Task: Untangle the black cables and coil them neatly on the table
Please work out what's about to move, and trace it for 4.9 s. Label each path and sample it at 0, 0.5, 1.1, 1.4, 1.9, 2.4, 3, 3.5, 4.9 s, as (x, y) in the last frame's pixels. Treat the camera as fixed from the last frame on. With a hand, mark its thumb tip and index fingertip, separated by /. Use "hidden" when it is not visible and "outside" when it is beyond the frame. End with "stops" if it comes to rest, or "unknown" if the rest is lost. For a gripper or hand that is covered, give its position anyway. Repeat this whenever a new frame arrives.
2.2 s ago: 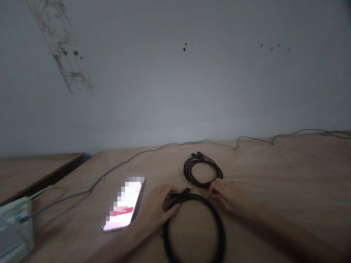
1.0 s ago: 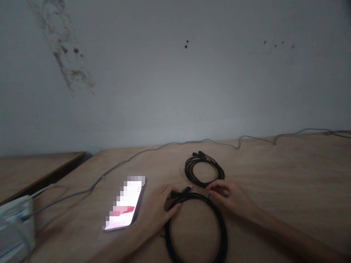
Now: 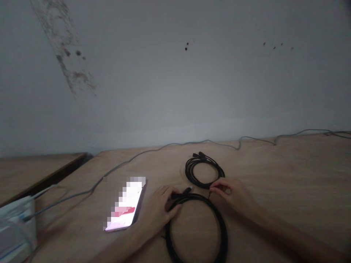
right hand: (212, 188)/(211, 190) (211, 189)/(218, 198) (210, 198)/(214, 203) (210, 197)/(214, 199) (212, 195)/(207, 197) (211, 192)/(208, 192) (212, 194)/(208, 192) (215, 195)/(210, 195) (209, 191)/(215, 192)

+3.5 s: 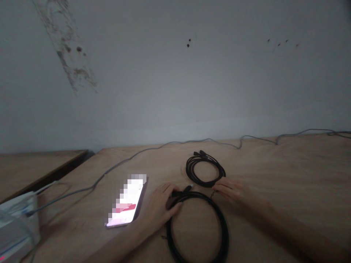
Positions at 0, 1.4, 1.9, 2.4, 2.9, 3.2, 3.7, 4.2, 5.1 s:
thick black coiled cable: (197, 229) (197, 228) (197, 228) (194, 226) (194, 224) (193, 223) stops
thin black twist tie: (212, 194) (214, 196) (214, 198) (216, 200) (217, 196) (218, 194) (214, 183) (214, 177) (227, 193)
left hand: (180, 204)/(181, 195) (181, 204)/(182, 194) (180, 203)/(182, 195) (178, 201)/(180, 192) (176, 200)/(180, 192) stops
right hand: (215, 194)/(211, 193) (210, 189)/(216, 190) (214, 195)/(213, 198) (216, 201)/(218, 202) (217, 194)/(221, 197) (224, 185)/(224, 188) (218, 183)/(218, 186) (219, 183)/(217, 183) (227, 180)/(219, 182)

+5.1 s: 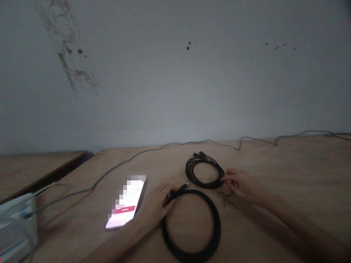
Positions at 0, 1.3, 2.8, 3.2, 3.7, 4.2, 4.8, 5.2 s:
thick black coiled cable: (191, 226) (191, 225) (196, 218) (191, 220) (191, 220) (188, 218) (187, 223) (186, 224)
thin black twist tie: (227, 194) (232, 195) hidden (234, 186) stops
left hand: (174, 200)/(179, 193) (172, 202)/(179, 194) (177, 192)/(172, 202) (179, 200)/(180, 206) (179, 196)/(178, 207) (172, 200)/(169, 211) (173, 200)/(176, 200) (178, 204)/(179, 203)
right hand: (227, 181)/(218, 184) (228, 181)/(223, 185) (220, 206)/(211, 203) (222, 205)/(206, 201) (222, 197)/(210, 198) (221, 208)/(207, 206) (222, 207)/(204, 204) (221, 212)/(202, 207)

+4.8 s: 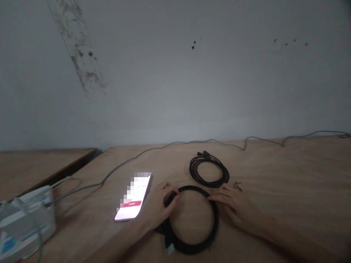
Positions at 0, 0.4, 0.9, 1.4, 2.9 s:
left hand: (177, 196)/(180, 196) (182, 201)/(182, 199) (175, 194)/(177, 196) (169, 195)/(174, 188) (178, 197)/(179, 192)
right hand: (225, 205)/(207, 201) (224, 210)/(205, 205) (223, 203)/(208, 200) (226, 199)/(215, 198) (222, 198)/(213, 199)

